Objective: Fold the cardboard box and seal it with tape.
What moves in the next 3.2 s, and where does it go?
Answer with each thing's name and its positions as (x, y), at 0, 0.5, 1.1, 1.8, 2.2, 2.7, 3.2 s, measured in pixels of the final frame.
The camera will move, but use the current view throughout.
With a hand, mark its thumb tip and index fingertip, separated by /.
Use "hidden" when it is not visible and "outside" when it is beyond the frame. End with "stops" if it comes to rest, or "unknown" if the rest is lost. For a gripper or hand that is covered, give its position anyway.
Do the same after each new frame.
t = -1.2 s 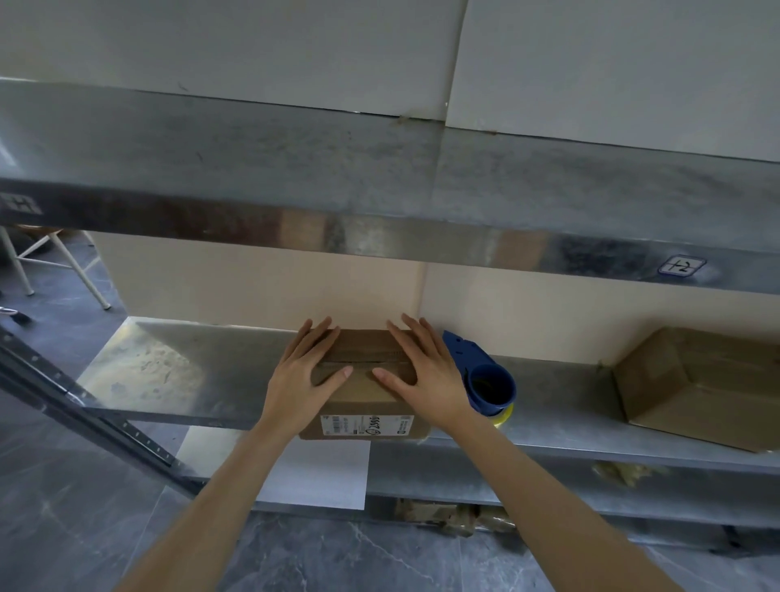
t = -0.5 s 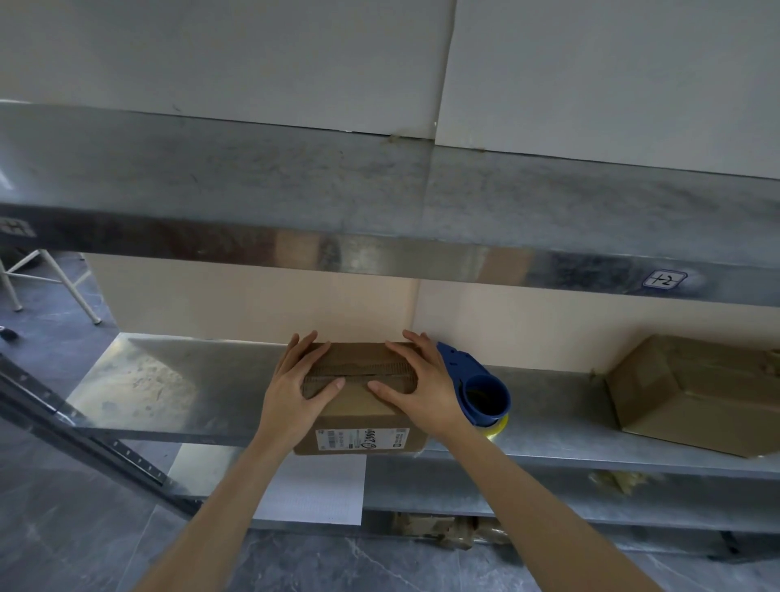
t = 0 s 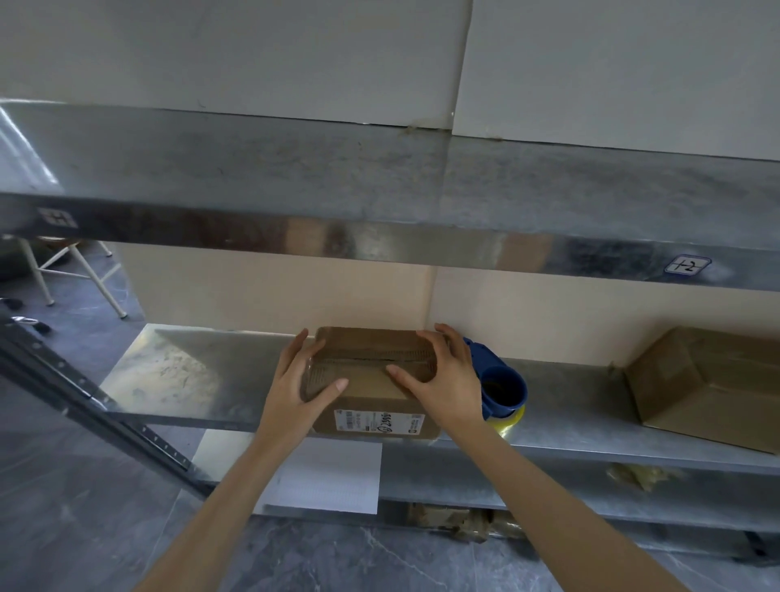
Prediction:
small cardboard box with white label: (375, 383) (377, 385) (425, 348) (641, 368) (642, 374) (617, 380) (603, 377)
left hand: (346, 381)/(326, 338) (335, 407)/(319, 358) (375, 366)/(353, 304) (554, 374)/(543, 320) (543, 390)/(528, 345) (541, 399)/(526, 353) (538, 394)/(522, 351)
right hand: (392, 364)/(420, 331) (407, 397)/(427, 354) (457, 377)/(493, 321) (677, 398)/(706, 348) (681, 400)/(697, 350) (650, 399)/(666, 355) (640, 403)/(659, 358)

